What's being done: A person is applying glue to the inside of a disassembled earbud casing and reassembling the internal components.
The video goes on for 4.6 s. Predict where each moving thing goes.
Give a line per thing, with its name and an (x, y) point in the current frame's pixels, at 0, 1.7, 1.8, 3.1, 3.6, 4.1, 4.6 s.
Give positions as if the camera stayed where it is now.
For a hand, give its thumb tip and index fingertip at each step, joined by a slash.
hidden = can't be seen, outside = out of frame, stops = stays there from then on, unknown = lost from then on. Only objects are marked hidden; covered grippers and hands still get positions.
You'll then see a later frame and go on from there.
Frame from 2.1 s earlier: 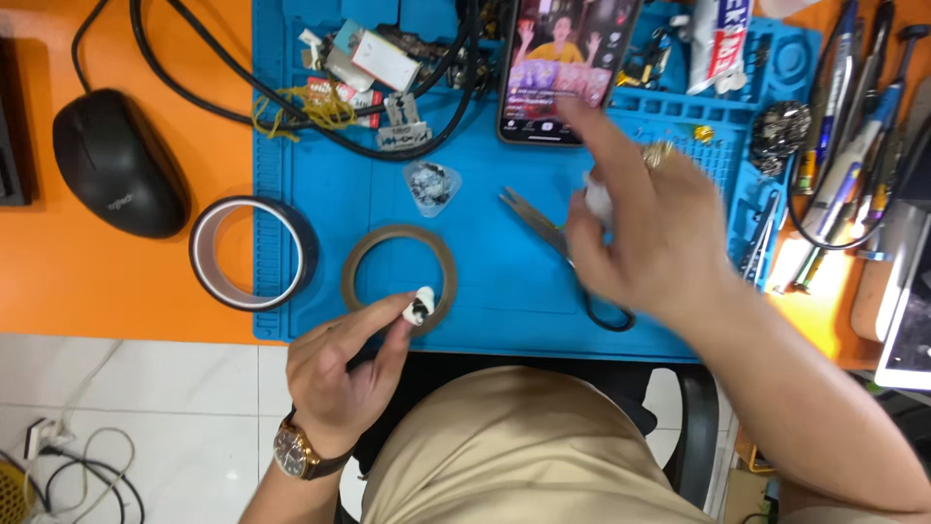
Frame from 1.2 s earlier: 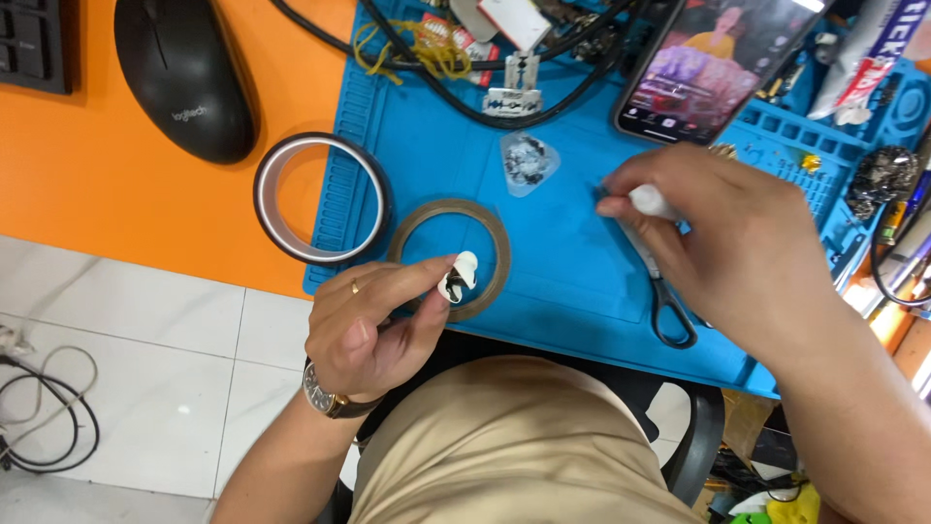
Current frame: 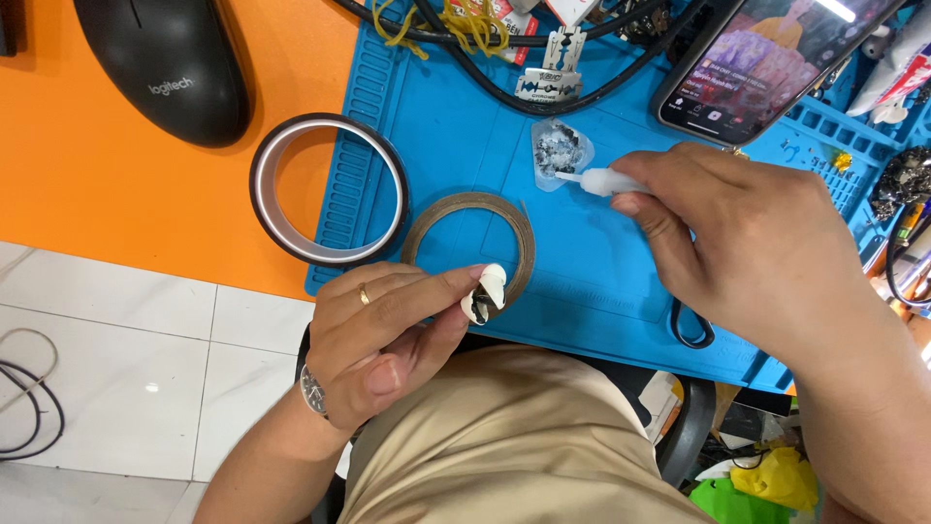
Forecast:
white opened earbud: (486, 293) (429, 328) (447, 324) (500, 320) (428, 299) (522, 348) (489, 306)
small white glue bottle: (614, 182) hidden outside (848, 70) stops
green precision screwdriver: hidden (923, 304) (923, 304) (923, 304) (923, 304) (923, 304) (811, 456)
left hand: (462, 306)/(472, 281) (432, 314)/(387, 324) (445, 326)/(413, 321) (507, 304)/(509, 300) (424, 316)/(412, 273) (526, 359)/(500, 333) (480, 322)/(463, 320)
right hand: (625, 211)/(621, 164) outside outside unknown

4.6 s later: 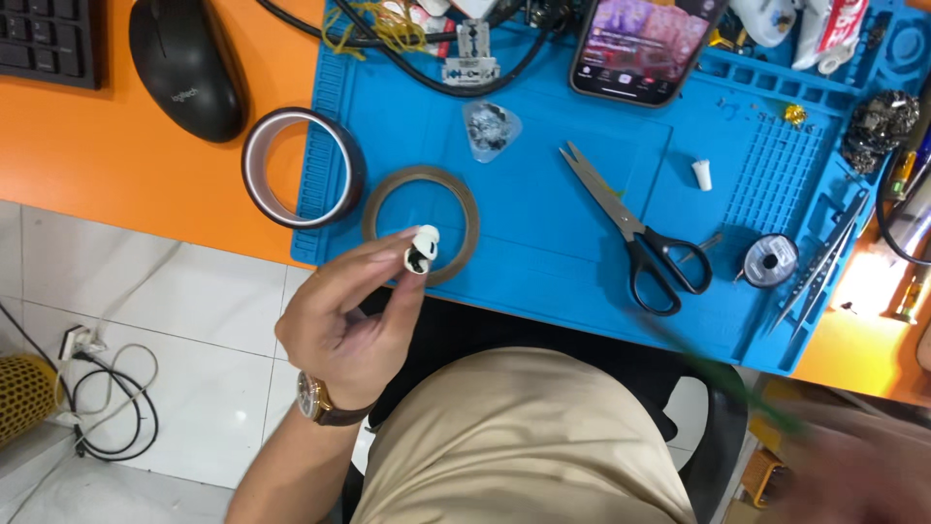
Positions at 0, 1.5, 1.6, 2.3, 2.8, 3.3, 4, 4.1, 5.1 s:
white opened earbud: (422, 249) (401, 235) (399, 234) (455, 274) (482, 313) (483, 317) (486, 324) (490, 326) (496, 321)
green precision screwdriver: (735, 387) (552, 209) (552, 211) (520, 332) (556, 377) (548, 376) (547, 397) (558, 403) (592, 407)
left hand: (418, 265)/(395, 256) (400, 251)/(377, 225) (400, 250)/(377, 225) (459, 299)/(428, 255) (483, 343)/(452, 292) (484, 349)/(453, 296) (483, 351)/(458, 302) (488, 353)/(460, 307) (492, 346)/(469, 301)
right hand: (728, 434)/(731, 437) (524, 195)/(535, 188) (523, 197)/(533, 188) (571, 384)/(563, 323) (636, 447)/(586, 387) (617, 466)/(593, 378) (623, 505)/(610, 438) (640, 492)/(607, 430) (634, 455)/(581, 406)

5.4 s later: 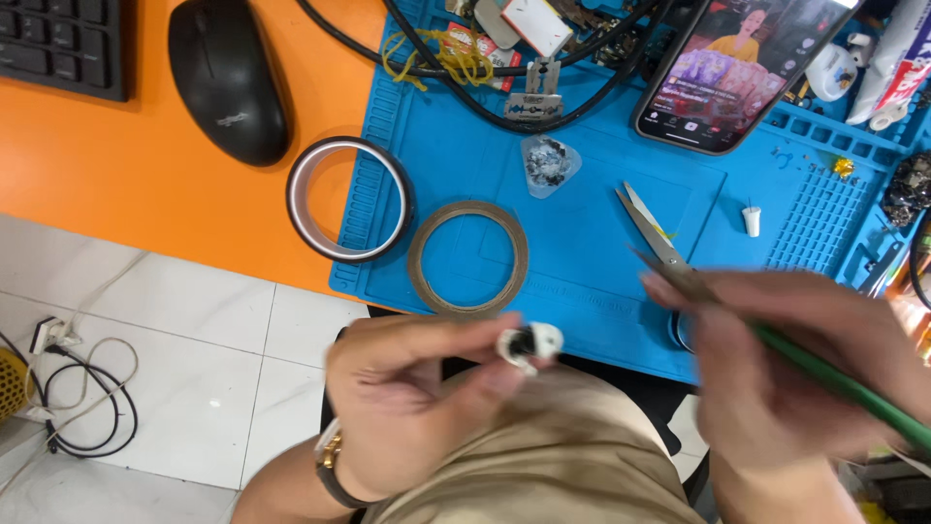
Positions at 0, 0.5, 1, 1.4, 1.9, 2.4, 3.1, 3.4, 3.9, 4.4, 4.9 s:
white opened earbud: (529, 345) (435, 296) (469, 301) (560, 365) (564, 371) (564, 369) (460, 304) (451, 290) (516, 313) (558, 345) (559, 349)
green precision screwdriver: (793, 354) (641, 248) (710, 281) (687, 472) (684, 477) (684, 470) (670, 276) (640, 249) (765, 326) (669, 443) (666, 444)
left hand: (527, 366)/(511, 320) (437, 322)/(418, 277) (470, 323)/(456, 283) (555, 389)/(539, 344) (559, 394)/(541, 356) (555, 390)/(539, 352) (458, 329)/(439, 287) (451, 315)/(433, 272) (509, 344)/(499, 287) (549, 377)/(535, 324) (552, 380)/(538, 327)
right hand: (681, 316)/(683, 282) (584, 223)/(591, 202) (635, 250)/(633, 228) outside/(694, 464) outside/(688, 457) (681, 507)/(688, 449) (608, 238)/(616, 222) (586, 215)/(593, 196) (697, 302)/(698, 267) (667, 479)/(633, 402) (656, 521)/(664, 432)

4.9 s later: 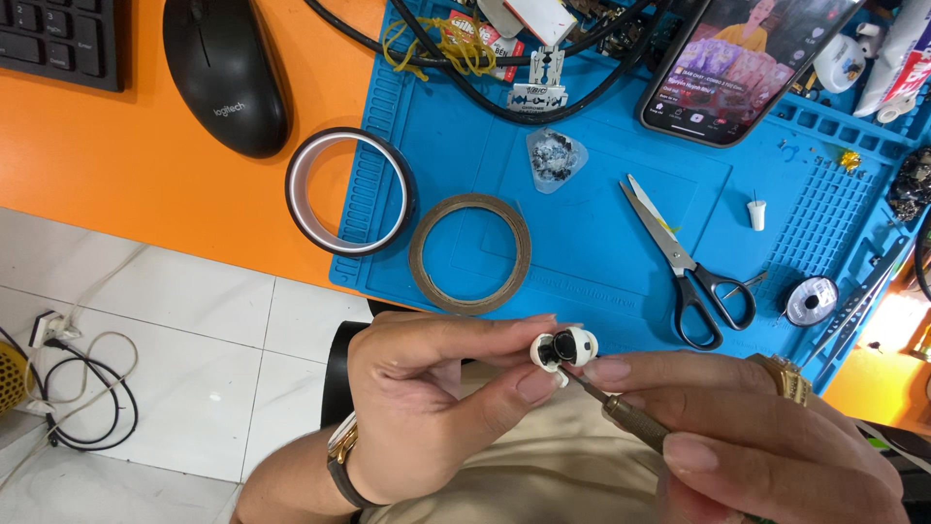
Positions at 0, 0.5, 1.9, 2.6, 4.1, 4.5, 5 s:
white opened earbud: (563, 349) (562, 349) (527, 316) (598, 408) (459, 334) (437, 321) (482, 316)
green precision screwdriver: (669, 444) (683, 451) (831, 469) (718, 515) (647, 271) (626, 264) (712, 292)
left hand: (556, 381)/(542, 327) (554, 379)/(544, 326) (499, 339)/(500, 315) (577, 428)/(575, 422) (432, 338)/(431, 335) (392, 306)/(410, 309) (459, 322)/(457, 309)
right hand: (659, 521)/(668, 433) (690, 522)/(704, 446) (743, 406)/(664, 389) (725, 491)/(609, 442) (601, 240)/(605, 226) (586, 235)/(585, 219) (640, 266)/(635, 245)

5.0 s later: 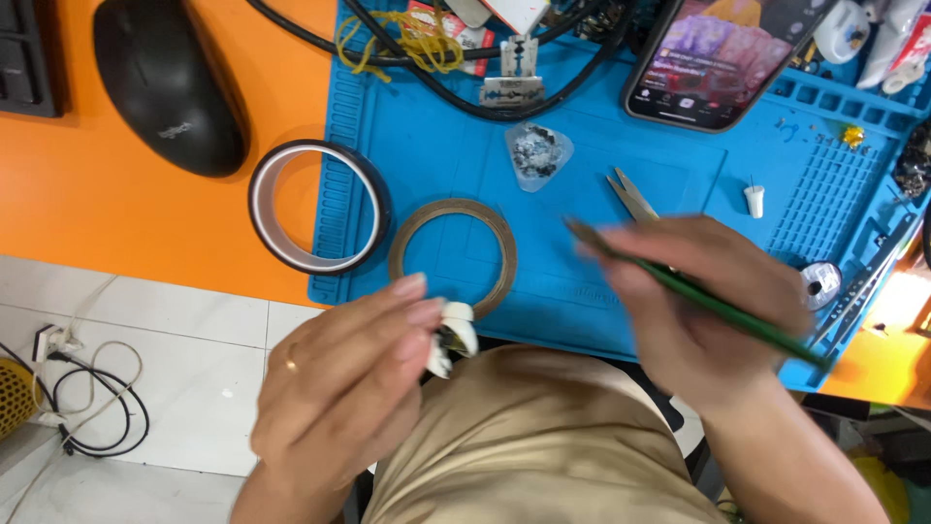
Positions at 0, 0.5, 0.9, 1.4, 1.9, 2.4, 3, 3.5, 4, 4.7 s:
white opened earbud: (452, 336) (546, 390) (546, 395) (542, 396) (542, 398) (544, 403) (458, 359) (410, 331) (423, 338) (528, 403)
green precision screwdriver: (698, 295) (695, 477) (696, 477) (684, 489) (682, 486) (682, 486) (718, 336) (602, 250) (630, 264) (654, 489)
left hand: (430, 342)/(423, 334) (531, 406)/(522, 389) (534, 414)/(524, 395) (529, 416)/(520, 396) (530, 416)/(519, 398) (533, 422)/(521, 400) (439, 368)/(425, 355) (379, 321)/(370, 325) (401, 337)/(391, 333) (515, 410)/(504, 388)
right hand: (622, 270)/(616, 246) (721, 479)/(638, 449) (769, 520)/(699, 444) outside/(701, 480) outside/(691, 478) outside/(688, 479) (628, 284)/(638, 265) (556, 228)/(557, 210) (576, 229)/(582, 218) outside/(658, 484)

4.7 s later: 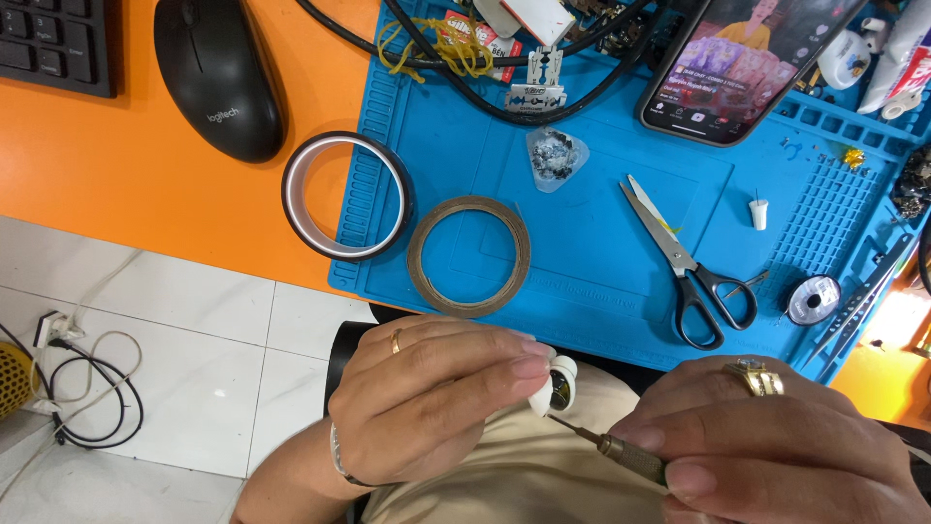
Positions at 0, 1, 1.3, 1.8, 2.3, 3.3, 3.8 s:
white opened earbud: (554, 384) (553, 385) (551, 383) (442, 329) (467, 326) (536, 407) (537, 410)
green precision screwdriver: (672, 475) (678, 469) (689, 461) (628, 253) (644, 255) (655, 473) (655, 472)
left hand: (540, 392)/(534, 368) (540, 392)/(533, 367) (526, 384)/(530, 366) (408, 308)/(419, 311) (441, 316)/(445, 307) (512, 402)/(524, 388) (509, 401)/(524, 387)
right hand: outside/(677, 468) (667, 510)/(678, 457) (695, 494)/(702, 441) (585, 227)/(586, 214) (597, 225)/(601, 215) outside/(661, 470) outside/(667, 473)

